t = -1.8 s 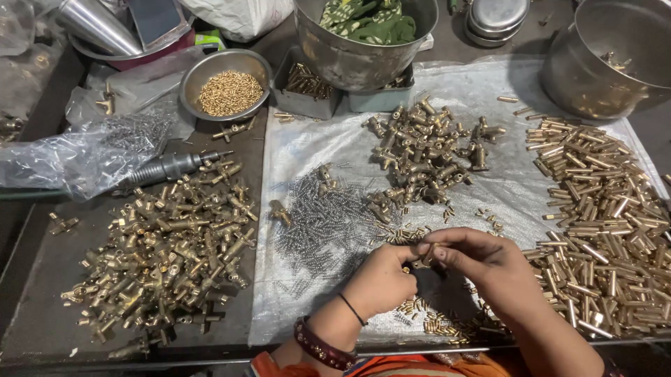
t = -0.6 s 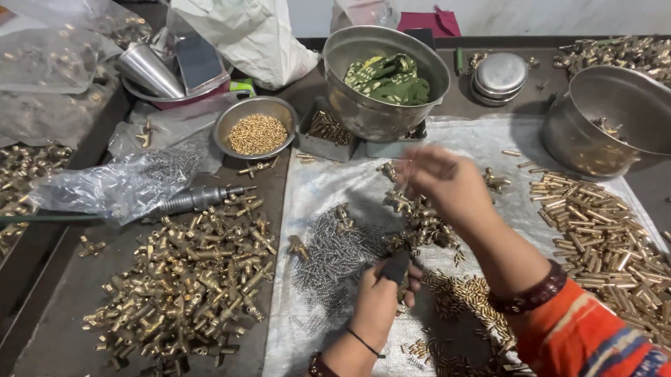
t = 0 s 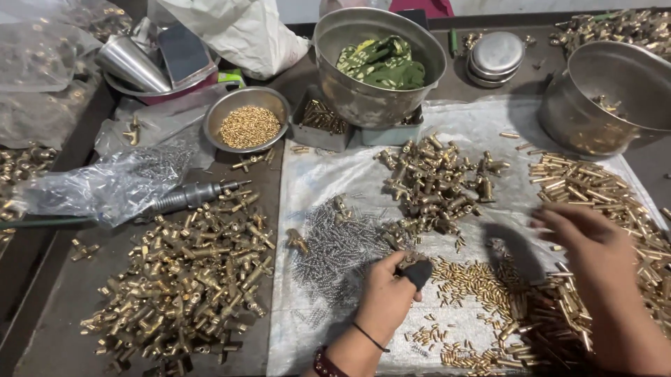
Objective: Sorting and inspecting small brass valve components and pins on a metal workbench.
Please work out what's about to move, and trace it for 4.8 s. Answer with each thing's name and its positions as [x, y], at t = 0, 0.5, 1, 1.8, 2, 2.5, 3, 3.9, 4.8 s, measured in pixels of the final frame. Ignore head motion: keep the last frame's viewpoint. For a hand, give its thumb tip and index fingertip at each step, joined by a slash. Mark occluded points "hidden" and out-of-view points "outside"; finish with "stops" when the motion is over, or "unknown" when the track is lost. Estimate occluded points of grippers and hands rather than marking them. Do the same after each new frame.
handful of brass valve bodies: [410, 262] [420, 266] [433, 271] [408, 273] [405, 275] [404, 282] [406, 280] [418, 287] hidden
left hand: [425, 268]/[428, 263] [422, 287]/[432, 264] [433, 294]/[438, 282] [413, 255]/[424, 271] [411, 256]/[420, 265] [400, 241]/[423, 274] [405, 245]/[423, 274] [423, 263]/[429, 279] [271, 245]/[293, 225]
right hand: [552, 216]/[544, 207] [558, 248]/[555, 230] [455, 272]/[449, 262] [491, 235]/[485, 228] [458, 257]/[450, 246] [447, 261]/[429, 249] [450, 257]/[433, 247] [433, 290]/[437, 278] [459, 290]/[458, 278]

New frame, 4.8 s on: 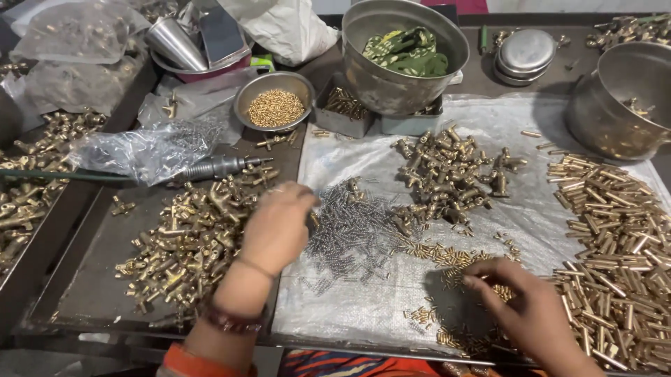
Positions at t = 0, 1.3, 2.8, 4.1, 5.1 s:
flanged brass valve body: [312, 219] hidden [336, 245] [447, 272] [458, 274]
brass valve body: [354, 190] hidden [369, 183] [471, 261] [484, 280]
left hand: [292, 220]/[314, 204] [355, 180]/[352, 178] [371, 246]/[365, 215] [442, 289]/[454, 254] [480, 297]/[482, 272]
right hand: [473, 283]/[473, 271] [453, 291]/[452, 282] [385, 191]/[381, 182] [490, 273]/[486, 261] [499, 290]/[494, 276]

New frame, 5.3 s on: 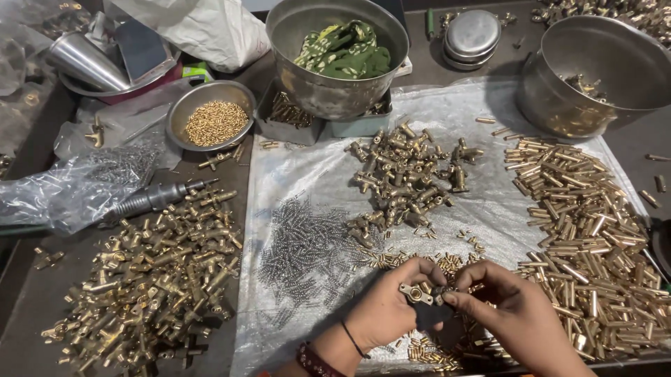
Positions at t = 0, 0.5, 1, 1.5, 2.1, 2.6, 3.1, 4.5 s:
flanged brass valve body: [416, 293] [409, 291] [410, 294] [401, 279] [413, 283] hidden hidden [395, 288]
brass valve body: [442, 294] [430, 291] [433, 291] [432, 288] [432, 285] [431, 286] [433, 289] [403, 267]
left hand: [443, 318]/[444, 281] [446, 311]/[438, 279] [439, 304]/[429, 279] [437, 288]/[430, 281] [428, 302]/[441, 281] [443, 308]/[443, 302] [445, 313]/[449, 306] [394, 246]/[405, 272]
right hand: [456, 301]/[459, 290] [455, 297]/[449, 278] [468, 273]/[463, 249] [507, 269]/[508, 255] [483, 262]/[486, 253] [450, 278]/[443, 266] [451, 284]/[444, 275] [412, 283]/[412, 269]

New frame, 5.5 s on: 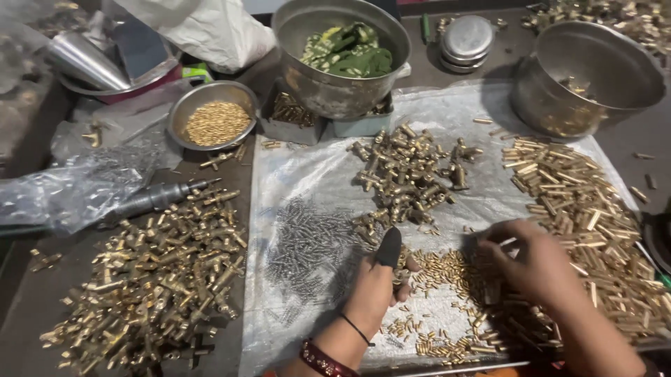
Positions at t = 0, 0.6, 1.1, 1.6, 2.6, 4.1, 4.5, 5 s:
flanged brass valve body: [401, 275] [397, 281] [396, 285] [390, 261] hidden hidden [406, 269] [414, 277]
brass valve body: [405, 258] [400, 259] [400, 263] [376, 231] [379, 233] [380, 251] hidden hidden
left hand: [393, 233]/[413, 267] [376, 234]/[396, 256] [389, 237]/[407, 262] [391, 245]/[399, 244] [389, 244]/[395, 244] [405, 257]/[395, 237] [407, 276]/[408, 234] [414, 289]/[424, 259]
right hand: [484, 249]/[486, 239] [418, 266]/[412, 257] [407, 279]/[405, 264] [434, 265]/[431, 258] [400, 280]/[403, 269] [428, 296]/[423, 276] [449, 275]/[444, 253] [441, 282]/[435, 265]

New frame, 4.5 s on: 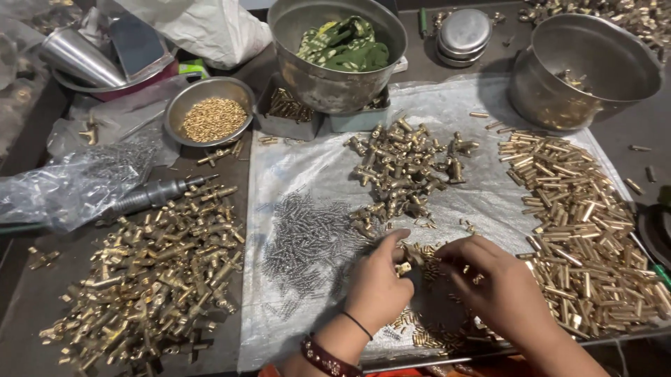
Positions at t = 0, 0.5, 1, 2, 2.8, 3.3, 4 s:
flanged brass valve body: [404, 268] [411, 276] [410, 273] [413, 273] [422, 284] [410, 280] [394, 274]
left hand: [404, 275]/[405, 233] [412, 288]/[421, 258] [408, 287]/[416, 257] [432, 279]/[428, 272] [439, 301]/[444, 287] [421, 260]/[430, 275] [390, 240]/[405, 253]
right hand: [446, 274]/[441, 251] [438, 281]/[432, 264] [446, 282]/[439, 263] [507, 239]/[510, 228] [441, 277]/[431, 272] [467, 223]/[467, 214] [409, 273]/[411, 260]

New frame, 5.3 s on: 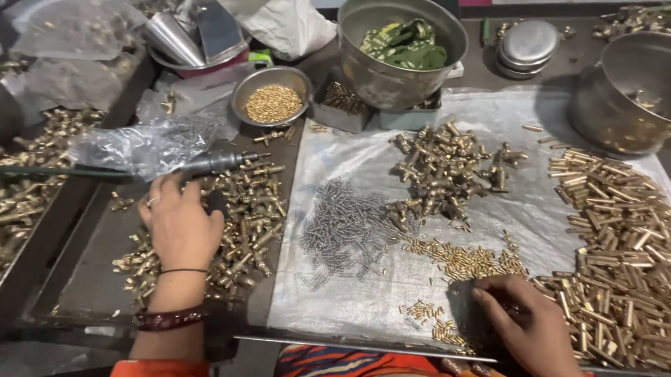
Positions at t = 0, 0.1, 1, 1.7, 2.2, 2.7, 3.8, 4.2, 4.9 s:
large heap of brass valve bodies: [201, 236] [194, 236] [158, 239] [155, 235] [153, 238] [144, 243] [153, 237] stops
pile of small steel springs: [344, 226] [344, 226] [344, 226] [344, 226] [344, 226] [344, 226] [347, 228] [356, 231] [371, 238]
left hand: [212, 213]/[200, 185] [230, 219]/[210, 180] [181, 214]/[185, 180] [245, 198]/[257, 176] [258, 242]/[261, 209] [243, 258]/[251, 211] [320, 217]/[319, 192] [352, 232]/[359, 178] [413, 286]/[404, 216]
right hand: [481, 297]/[483, 287] [476, 301]/[477, 288] [500, 304]/[503, 294] [506, 306]/[509, 298] [499, 300]/[502, 293] [497, 299]/[500, 290] [480, 281]/[477, 273] [479, 280]/[476, 272] [431, 213]/[423, 191]

